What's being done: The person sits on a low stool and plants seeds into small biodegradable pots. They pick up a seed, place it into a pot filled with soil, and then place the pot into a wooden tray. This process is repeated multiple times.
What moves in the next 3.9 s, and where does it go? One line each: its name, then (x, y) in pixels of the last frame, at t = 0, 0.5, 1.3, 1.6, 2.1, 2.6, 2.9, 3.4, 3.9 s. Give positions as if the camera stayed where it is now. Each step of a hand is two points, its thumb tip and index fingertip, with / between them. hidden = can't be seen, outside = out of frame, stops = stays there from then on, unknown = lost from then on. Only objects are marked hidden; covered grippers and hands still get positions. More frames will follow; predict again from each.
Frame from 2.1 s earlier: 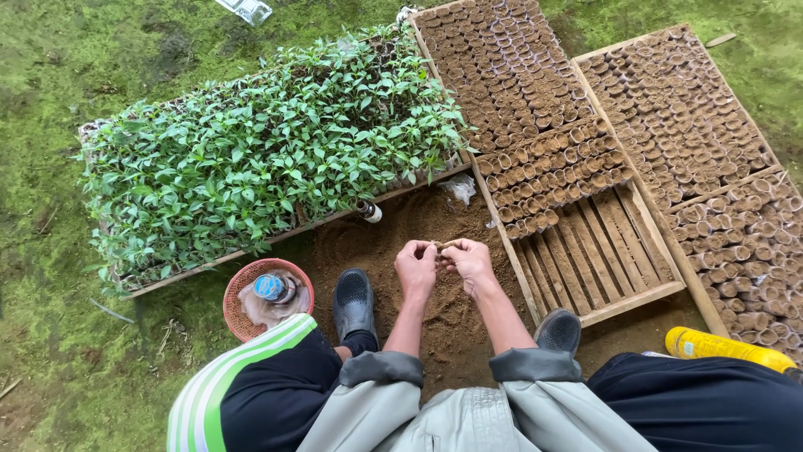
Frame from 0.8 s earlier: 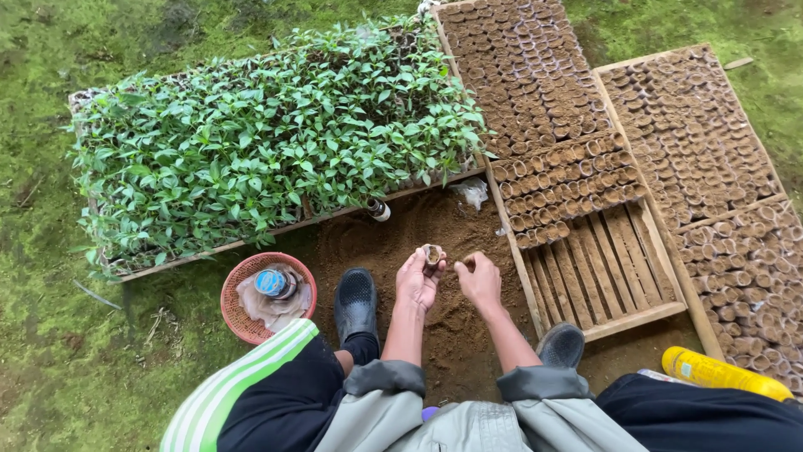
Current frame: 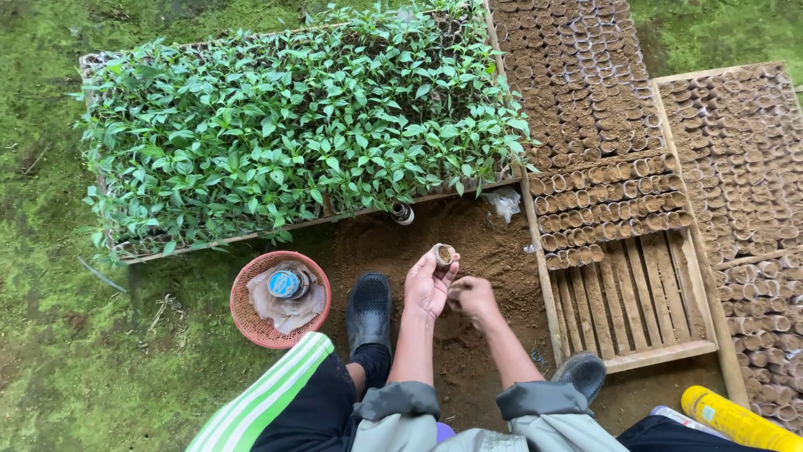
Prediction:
small soil-filled plastic sleeve pot: (443, 256) (464, 253) (466, 254) (466, 254) (458, 254) (445, 254) (444, 251) (458, 254) (465, 257)
left hand: (430, 255)/(438, 247) (449, 254)/(455, 245) (449, 257)/(454, 247) (447, 257)/(453, 248) (444, 254)/(454, 251) (428, 249)/(436, 238) (425, 245)/(438, 237) (440, 247)/(450, 242) (446, 252)/(458, 247)
right hand: (450, 292)/(449, 289) (483, 257)/(479, 247) (478, 260)/(473, 250) (479, 262)/(471, 250) (460, 249)/(465, 244) (431, 290)/(431, 277) (444, 307)/(440, 296) (471, 260)/(470, 247) (476, 262)/(479, 252)

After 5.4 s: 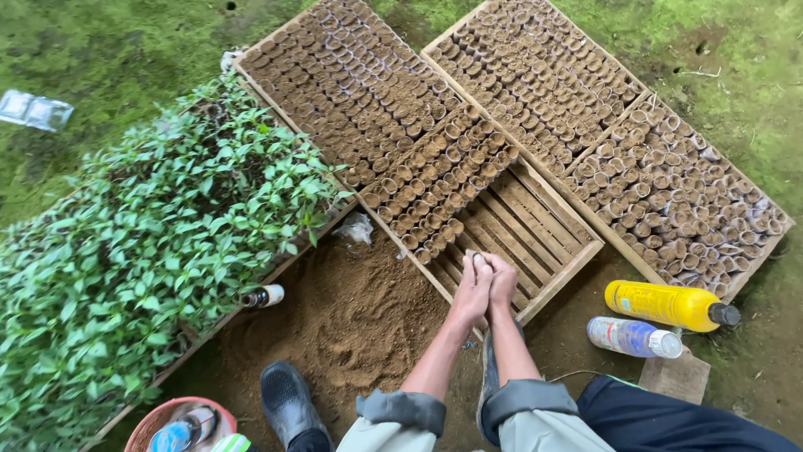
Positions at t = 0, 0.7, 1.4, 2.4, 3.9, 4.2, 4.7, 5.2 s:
small soil-filled plastic sleeve pot: (478, 259) (454, 227) stops
small clear plastic sleeve pot: hidden hidden hidden (359, 281) (360, 327) (356, 329) (350, 335) (318, 340)
left hand: (490, 259)/(470, 255) (468, 238)/(458, 239) (354, 295)/(362, 296) (345, 288)/(344, 288) (355, 347)/(348, 327) (362, 347)/(349, 327) (346, 341)/(346, 339) (313, 350)/(316, 348)
right hand: (476, 258)/(472, 252) (456, 219)/(457, 216) (359, 252)/(366, 251) (367, 288)/(374, 285) (366, 329)/(366, 327) (361, 336)/(358, 334) (358, 342)/(354, 340) (358, 338)/(362, 329)

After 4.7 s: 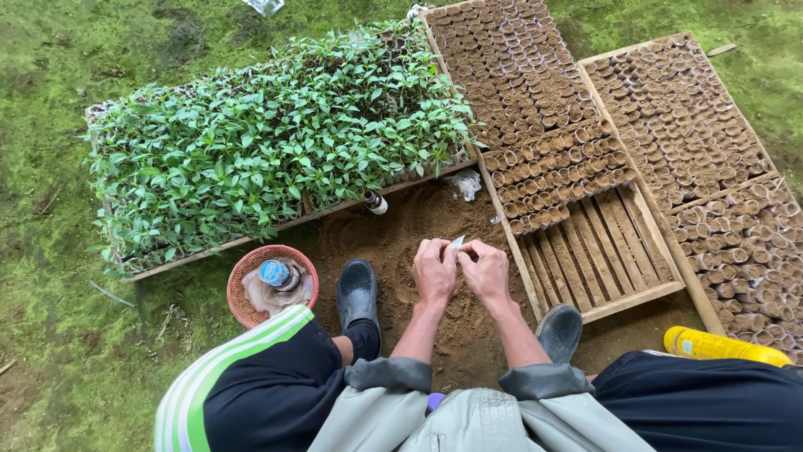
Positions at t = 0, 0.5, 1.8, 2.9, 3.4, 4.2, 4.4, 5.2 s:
small clear plastic sleeve pot: (455, 246) (423, 242) (418, 228) (442, 256) (441, 254) (441, 269) (440, 270) (429, 254)
left hand: (452, 248)/(452, 247) (416, 248)/(419, 248) (413, 238)/(415, 237) (437, 263)/(441, 262) (436, 262)/(438, 262) (436, 264)/(440, 264) (431, 263)/(435, 263) (425, 259)/(424, 256)
right hand: (458, 255)/(456, 253) (451, 258)/(455, 254) (419, 246)/(427, 238) (447, 253)/(451, 251) (449, 252)/(447, 249) (454, 253)/(450, 248) (456, 259)/(455, 255) (464, 260)/(463, 262)

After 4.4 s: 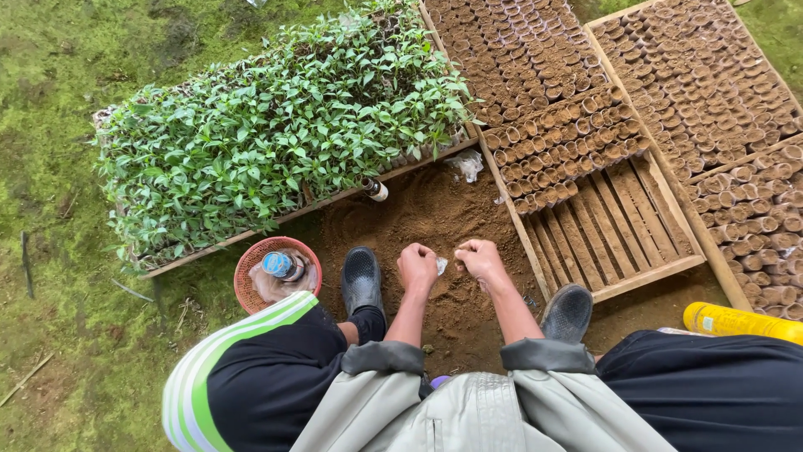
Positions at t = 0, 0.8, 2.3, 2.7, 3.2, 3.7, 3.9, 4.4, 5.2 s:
small clear plastic sleeve pot: (440, 265) (429, 248) (449, 240) (445, 240) stops
left hand: (431, 258)/(435, 258) (425, 254)/(424, 251) (446, 239)/(448, 237) (438, 241)/(439, 240) (436, 239)/(438, 239) (434, 238)/(437, 238) (434, 237)/(437, 237) (433, 237)/(435, 235) (432, 232)/(439, 225)
right hand: (457, 254)/(456, 249) (466, 253)/(465, 256) (455, 246)/(456, 242) (463, 235)/(462, 235) (458, 230)/(454, 225) (455, 232)/(451, 226) (455, 231)/(452, 224) (451, 233)/(447, 223) (447, 247)/(443, 239)

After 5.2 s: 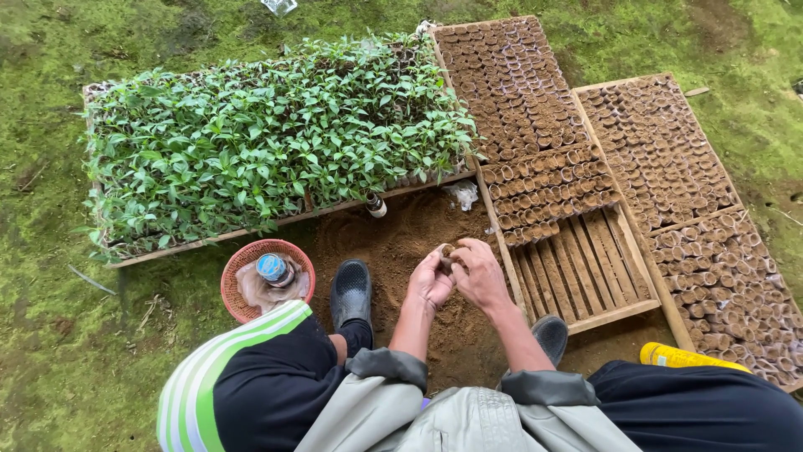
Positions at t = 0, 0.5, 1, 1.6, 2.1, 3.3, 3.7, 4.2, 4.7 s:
small clear plastic sleeve pot: (447, 255) (434, 259) (418, 245) (416, 237) (435, 231) (440, 228) (442, 231) (436, 236) (414, 233)
left hand: (437, 250)/(443, 244) (422, 253)/(431, 247) (405, 240)/(413, 235) (403, 233)/(412, 226) (419, 224)/(424, 216) (427, 225)/(432, 216) (430, 227)/(437, 216) (427, 231)/(435, 222) (400, 228)/(402, 219)
right hand: (455, 266)/(453, 257) (452, 258)/(452, 250) (441, 257)/(455, 262) (426, 266)/(425, 259) (453, 217)/(450, 214) (442, 237)/(439, 223) (443, 229)/(445, 225) (438, 229)/(441, 224) (433, 231)/(442, 219)

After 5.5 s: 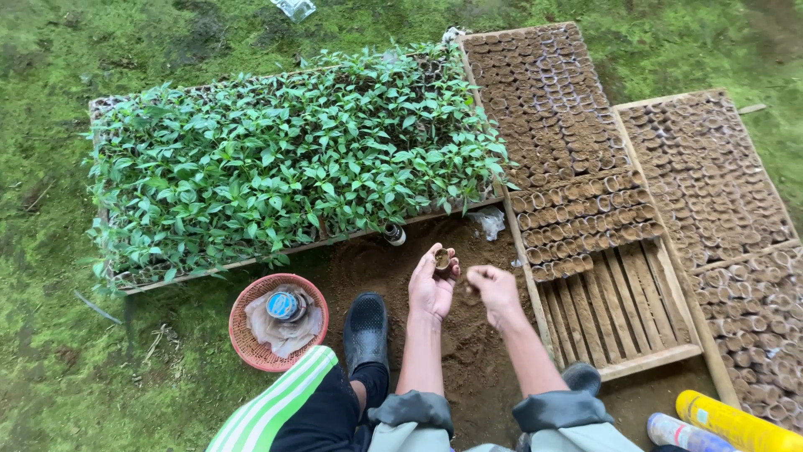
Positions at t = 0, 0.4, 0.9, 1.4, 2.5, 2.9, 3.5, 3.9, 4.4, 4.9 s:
small clear plastic sleeve pot: (442, 260) (463, 262) (466, 264) (464, 264) (453, 266) (455, 267) (497, 281) (549, 299) (620, 296) (616, 272)
left hand: (427, 253)/(437, 245) (446, 257)/(453, 246) (448, 259)/(453, 246) (455, 260)/(459, 248) (441, 264)/(443, 253) (442, 260)/(444, 252) (485, 269)/(486, 258) (541, 293)/(537, 280) (614, 305)/(614, 293) (614, 289)/(614, 272)
right hand: (469, 274)/(469, 270) (478, 256)/(472, 248) (480, 261)/(476, 250) (467, 259)/(475, 254) (455, 332)/(458, 328) (461, 318)/(457, 321) (512, 276)/(509, 282) (563, 298)/(561, 300) (629, 296)/(629, 293) (617, 269)/(614, 269)

